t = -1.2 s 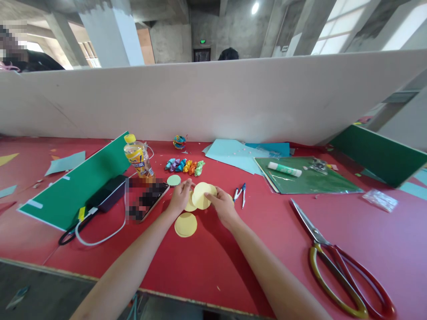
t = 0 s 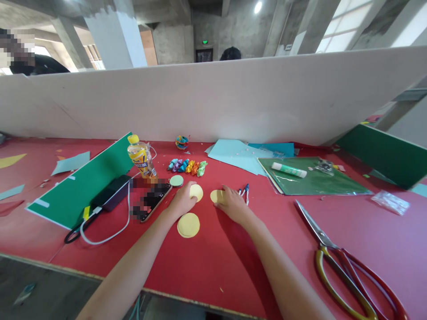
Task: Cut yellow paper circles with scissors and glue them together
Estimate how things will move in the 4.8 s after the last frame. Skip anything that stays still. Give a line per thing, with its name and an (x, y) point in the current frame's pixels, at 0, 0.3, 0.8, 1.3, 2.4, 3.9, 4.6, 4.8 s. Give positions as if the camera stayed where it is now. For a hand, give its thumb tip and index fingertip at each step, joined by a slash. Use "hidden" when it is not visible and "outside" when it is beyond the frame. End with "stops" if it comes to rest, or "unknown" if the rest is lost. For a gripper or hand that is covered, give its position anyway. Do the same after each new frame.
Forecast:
stack of yellow paper circles: (217, 196) (217, 197) (208, 195) (208, 196) (208, 193) stops
left hand: (194, 197)/(197, 183) (195, 195)/(198, 182) (210, 200)/(211, 191) (209, 200)/(209, 199) (206, 189)/(205, 187) (213, 201)/(210, 197) (211, 198)/(208, 188) (208, 196)/(208, 186)
right hand: (217, 201)/(220, 185) (218, 203)/(219, 193) (209, 202)/(206, 193) (213, 199)/(211, 191) (214, 187)/(210, 189) (218, 185)/(214, 186) (215, 189)/(215, 185) (211, 193)/(214, 185)

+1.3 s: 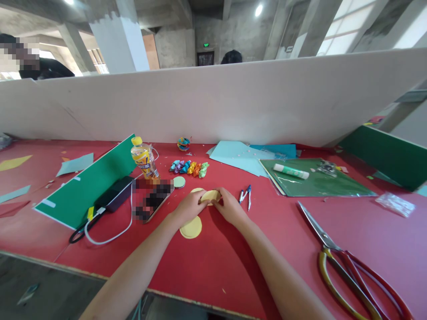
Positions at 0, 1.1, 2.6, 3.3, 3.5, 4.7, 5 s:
stack of yellow paper circles: (210, 196) (211, 193) (214, 192) (213, 193) (213, 192) (200, 195) (198, 197)
left hand: (211, 201)/(211, 200) (208, 190)/(207, 188) (215, 202)/(212, 198) (214, 199)/(211, 189) (210, 197)/(210, 187) (200, 196)/(202, 186) (207, 199)/(207, 189)
right hand: (215, 199)/(213, 192) (216, 188)/(212, 190) (220, 186)/(216, 187) (217, 190)/(217, 186) (214, 194)/(216, 186) (212, 190)/(213, 183) (211, 172)/(210, 166)

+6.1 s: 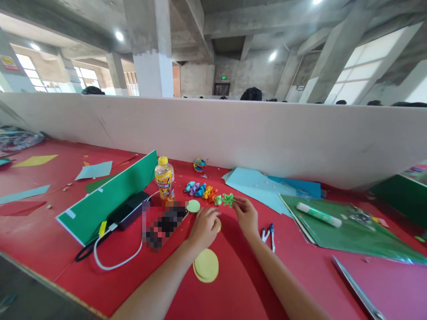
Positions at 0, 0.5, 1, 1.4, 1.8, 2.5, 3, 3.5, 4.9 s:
green paper flower: (228, 200) (232, 226) (232, 230) (231, 230) (231, 230) (232, 234) (232, 229) stops
left hand: (218, 219)/(223, 214) (223, 220)/(227, 220) (228, 226)/(230, 227) (230, 228)/(232, 230) (233, 233)/(230, 235) (231, 229)/(230, 235) (232, 228)/(234, 233) (236, 233)/(231, 236) (232, 228)/(233, 232)
right hand: (234, 202)/(234, 199) (238, 227)/(237, 222) (236, 228)/(234, 223) (234, 230)/(232, 229) (234, 232)/(229, 232) (235, 231)/(234, 226) stops

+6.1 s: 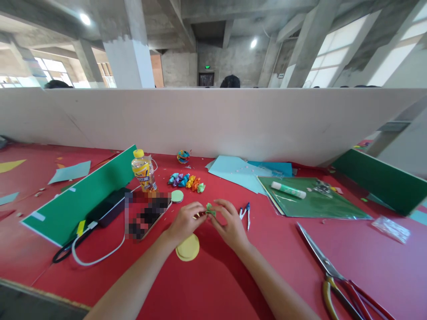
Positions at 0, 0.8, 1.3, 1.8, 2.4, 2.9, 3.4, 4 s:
left hand: (208, 215)/(210, 215) (209, 215)/(209, 215) (210, 216)/(210, 219) (208, 219)/(206, 223) (208, 210)/(208, 207) (208, 213)/(210, 212) (209, 216)/(209, 219) (212, 219)/(211, 215)
right hand: (212, 215)/(210, 209) (213, 214)/(210, 214) (213, 213)/(211, 214) (210, 218)/(207, 221) (215, 209)/(216, 203) (214, 215)/(210, 210) (212, 216)/(209, 216) (216, 207)/(214, 203)

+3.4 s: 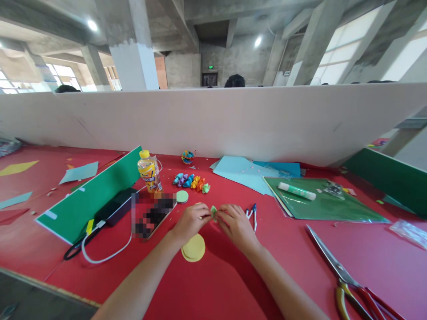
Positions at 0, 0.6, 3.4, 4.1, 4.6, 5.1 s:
stack of yellow paper circles: (200, 207) (200, 207) (200, 207) (214, 208) (246, 202) (252, 204)
stack of yellow paper circles: (193, 248) (193, 248) (193, 248) (196, 244) (215, 243) (225, 241)
green paper flower: (213, 212) (218, 211) (208, 184) stops
left hand: (215, 216)/(215, 219) (218, 219)/(217, 216) (195, 209)/(197, 208) (202, 257)/(208, 240) (225, 255)/(224, 234) (233, 248)/(231, 226)
right hand: (218, 217)/(215, 217) (222, 208)/(220, 204) (246, 258)/(227, 245) (204, 221)/(197, 212) (230, 203)/(233, 195) (240, 207)/(242, 196)

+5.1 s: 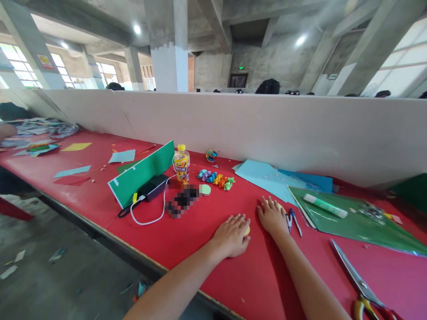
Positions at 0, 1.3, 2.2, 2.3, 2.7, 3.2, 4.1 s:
stack of light green paper circles: (206, 189) (206, 189) (237, 222) (242, 227) (265, 252) (267, 257) (267, 257)
green and white glue stick: (325, 206) (325, 206) (325, 206) (325, 206) (323, 204) (288, 208) (327, 265)
white glue stick cap: (310, 198) (310, 198) (310, 198) (310, 198) (310, 198) (279, 197) (236, 228)
left hand: (251, 237)/(250, 219) (234, 209)/(228, 222) (223, 200)/(223, 193) (221, 200)/(222, 192) (264, 256)/(270, 234) (264, 239)/(258, 221) (240, 232)/(236, 235)
right hand: (260, 206)/(263, 197) (257, 213)/(268, 232) (270, 205)/(267, 203) (285, 201)/(283, 198) (316, 202)/(319, 200) (286, 202)/(283, 200) (333, 273)/(330, 252)

